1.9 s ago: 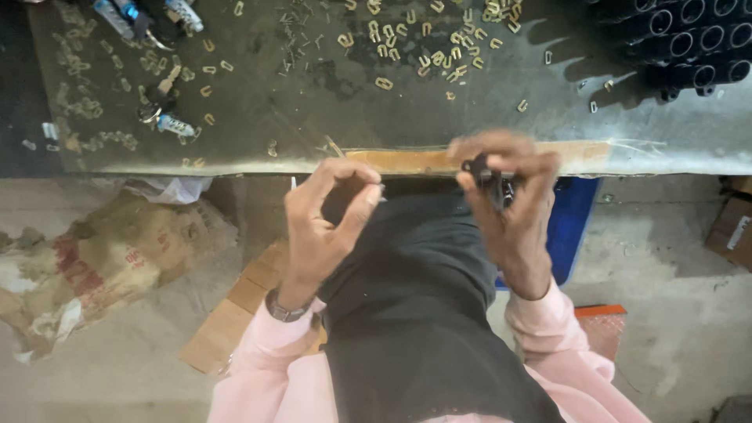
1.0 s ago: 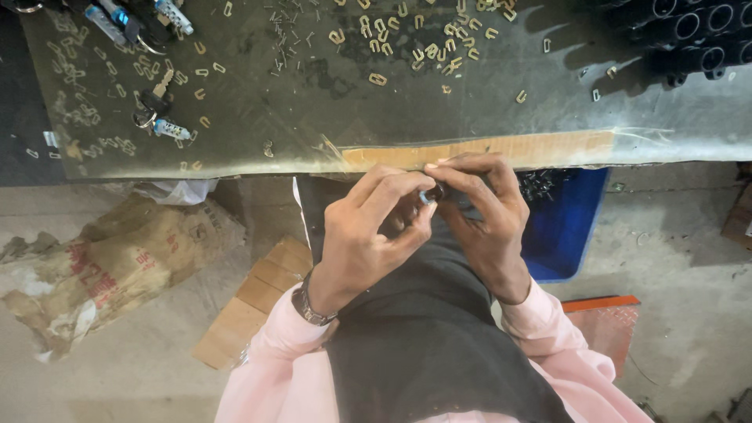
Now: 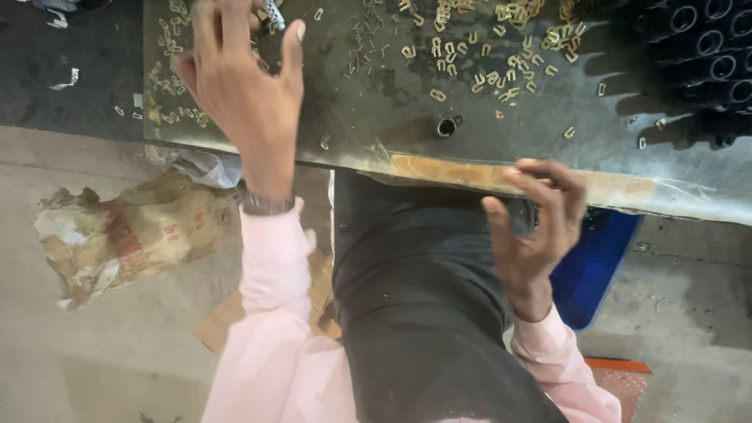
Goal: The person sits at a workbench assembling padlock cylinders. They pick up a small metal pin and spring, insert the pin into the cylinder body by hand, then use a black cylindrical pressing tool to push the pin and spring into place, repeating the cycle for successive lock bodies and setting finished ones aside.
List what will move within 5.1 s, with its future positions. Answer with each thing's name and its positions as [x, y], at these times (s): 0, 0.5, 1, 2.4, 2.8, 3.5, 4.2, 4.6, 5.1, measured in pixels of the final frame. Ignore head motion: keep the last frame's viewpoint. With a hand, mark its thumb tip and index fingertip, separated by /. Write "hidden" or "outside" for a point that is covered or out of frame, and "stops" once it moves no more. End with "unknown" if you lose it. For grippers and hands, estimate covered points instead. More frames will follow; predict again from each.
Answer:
black tubular lock housing: [447, 127] [447, 127] [447, 127] [447, 127] [447, 127] [447, 127] [447, 127] [469, 135] [492, 200]
silver lock cylinder with keys: [273, 15] [273, 15] [299, 38] [467, 197] [466, 208] [465, 206] [380, 182] [374, 160] [417, 196]
left hand: [296, 23]/[258, 4] [302, 54]/[275, 35] [297, 59]/[271, 51] [399, 188]/[391, 183] [442, 206]/[441, 181] [450, 205]/[452, 198] [396, 186]/[393, 171] [367, 163]/[397, 137] [410, 202]/[417, 203]
right hand: [484, 194]/[512, 175] [441, 205]/[457, 184] [439, 206]/[452, 187] [469, 213]/[446, 192] [456, 223]/[464, 202] [456, 224]/[467, 209] [444, 156]/[467, 106] [449, 148]/[478, 129] [516, 182]/[508, 181]

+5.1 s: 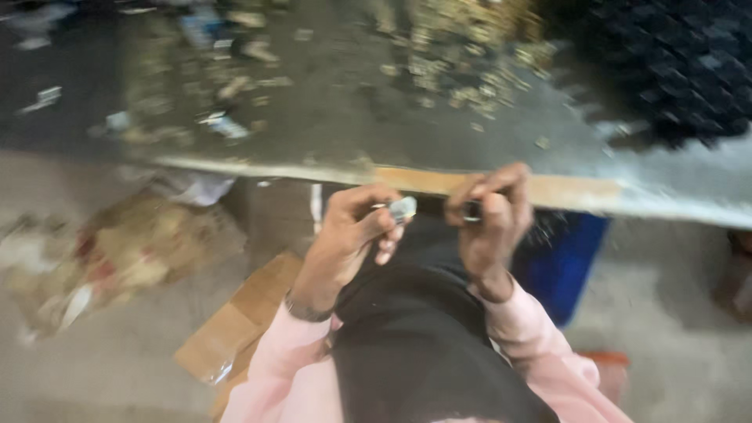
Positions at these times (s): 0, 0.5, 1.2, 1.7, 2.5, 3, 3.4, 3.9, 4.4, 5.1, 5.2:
black tubular lock housing: [472, 210] [473, 226] [485, 245] hidden hidden hidden hidden hidden hidden hidden hidden
silver lock cylinder with keys: [401, 210] [449, 227] [469, 241] hidden hidden hidden hidden hidden hidden hidden hidden
silver lock cylinder with keys: hidden hidden hidden hidden hidden [416, 198] [492, 227] [470, 218] [470, 219] [457, 220] [457, 223]
left hand: [393, 215]/[401, 216] [431, 230]/[427, 219] [466, 248]/[457, 240] unknown
right hand: [495, 193]/[487, 192] [487, 198]/[483, 214] [485, 214]/[490, 236] [603, 252]/[611, 250] [461, 236]/[465, 226] [406, 209]/[430, 166] [500, 230]/[468, 229] [467, 227]/[463, 211] [478, 231]/[472, 213] [457, 232]/[466, 222] [458, 233]/[468, 224]

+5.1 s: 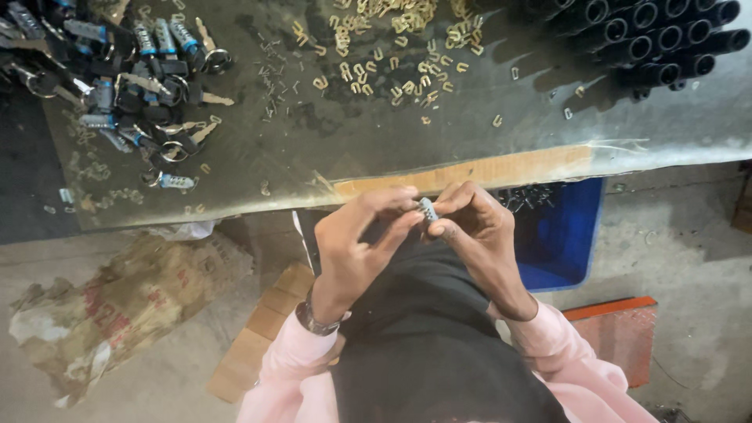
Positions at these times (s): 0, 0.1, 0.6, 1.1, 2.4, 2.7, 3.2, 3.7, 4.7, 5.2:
silver lock cylinder with keys: [428, 211] [428, 215] [426, 210] [430, 210] [420, 213] [424, 233] [437, 219] hidden hidden hidden
black tubular lock housing: [658, 78] [658, 78] [658, 78] [658, 78] [654, 81] [538, 203] [464, 217] [467, 246] hidden hidden
left hand: [412, 213]/[401, 191] [418, 219]/[411, 205] [418, 217]/[410, 207] [416, 216]/[411, 206] [404, 222]/[426, 199] [416, 237]/[428, 236] [423, 224]/[414, 214] [444, 267]/[453, 255] [203, 89]/[200, 61] [126, 118]/[128, 97]
right hand: [430, 223]/[437, 212] [431, 225]/[439, 213] [433, 219]/[435, 211] [439, 220]/[443, 210] [627, 79]/[670, 75] [531, 215]/[546, 185] [485, 199]/[473, 201] [471, 230]/[469, 215] [420, 219]/[414, 205] [383, 220]/[360, 215]

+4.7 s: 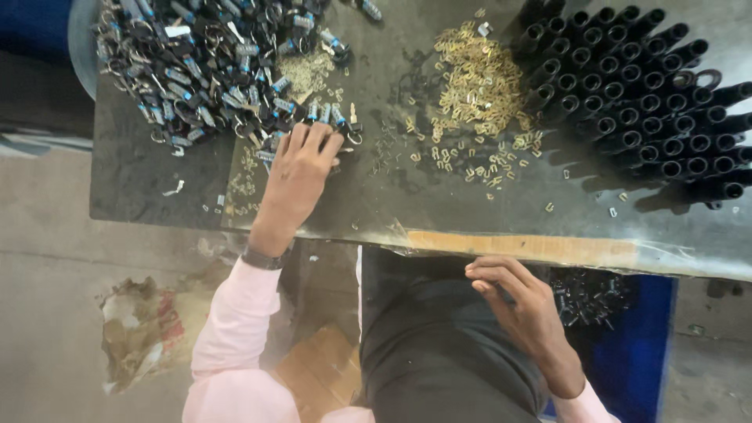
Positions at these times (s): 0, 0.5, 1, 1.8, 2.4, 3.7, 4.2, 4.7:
silver lock cylinder with keys: hidden [309, 172] [509, 279] [496, 257] [501, 209] [517, 226] [501, 227] [511, 221]
left hand: [335, 155]/[340, 138] [301, 160]/[311, 148] [422, 225]/[434, 215] [462, 270]/[458, 203] [469, 258]/[462, 196] [482, 262]/[472, 201] [478, 259]/[468, 203] [462, 236]/[453, 193]
right hand: [475, 285]/[472, 271] [445, 273]/[425, 267] [500, 282]/[480, 263] [494, 262]/[498, 250] [491, 212]/[499, 195] [507, 225]/[519, 214] [491, 232]/[502, 220] [506, 224]/[517, 216]

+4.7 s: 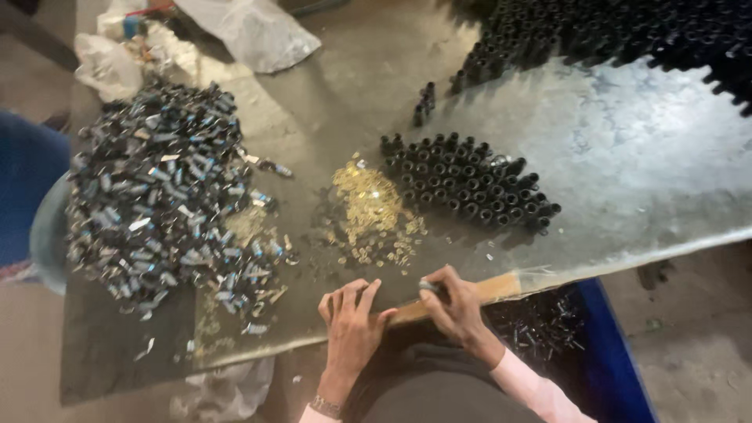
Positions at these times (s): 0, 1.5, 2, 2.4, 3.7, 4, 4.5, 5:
silver lock cylinder with keys: [429, 287] [417, 296] [426, 296] [421, 289] [422, 299] stops
left hand: [396, 311]/[378, 280] [385, 301]/[382, 297] [390, 305]/[389, 299] [390, 307]/[388, 297] [395, 311]/[388, 297] [403, 309]/[397, 303] [408, 306]/[402, 299] [411, 303]/[407, 296]
right hand: [426, 291]/[432, 282] [419, 301]/[418, 297] [440, 289]/[421, 292] [426, 291]/[422, 283] [425, 310]/[428, 300] [426, 311]/[426, 305] [432, 306]/[425, 303] [433, 304]/[431, 304]

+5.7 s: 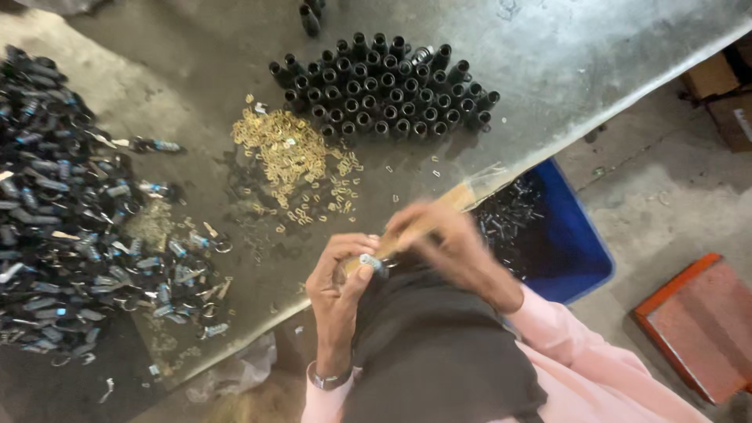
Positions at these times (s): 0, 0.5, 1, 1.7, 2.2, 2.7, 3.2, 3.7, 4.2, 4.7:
silver lock cylinder with keys: [371, 263] [361, 249] [354, 247] [359, 242] [372, 251] [386, 245] hidden hidden hidden hidden
black tubular lock housing: [479, 120] [478, 118] [470, 170] [404, 222] [401, 228] [411, 233] [412, 245] hidden hidden hidden
left hand: [366, 266]/[365, 253] [368, 253]/[370, 239] [347, 257]/[372, 249] [355, 255]/[365, 261] [367, 257]/[376, 265] [378, 253]/[373, 253] [400, 268]/[396, 241] [384, 263]/[381, 254] [182, 246]/[145, 237] [203, 222]/[167, 220]
right hand: [410, 239]/[404, 231] [464, 123]/[486, 107] [469, 173]/[477, 166] [411, 196]/[412, 210] [405, 196]/[404, 214] [409, 206]/[410, 222] [403, 226]/[405, 222] [489, 209]/[497, 214] [503, 268]/[488, 249] [547, 308]/[521, 321]

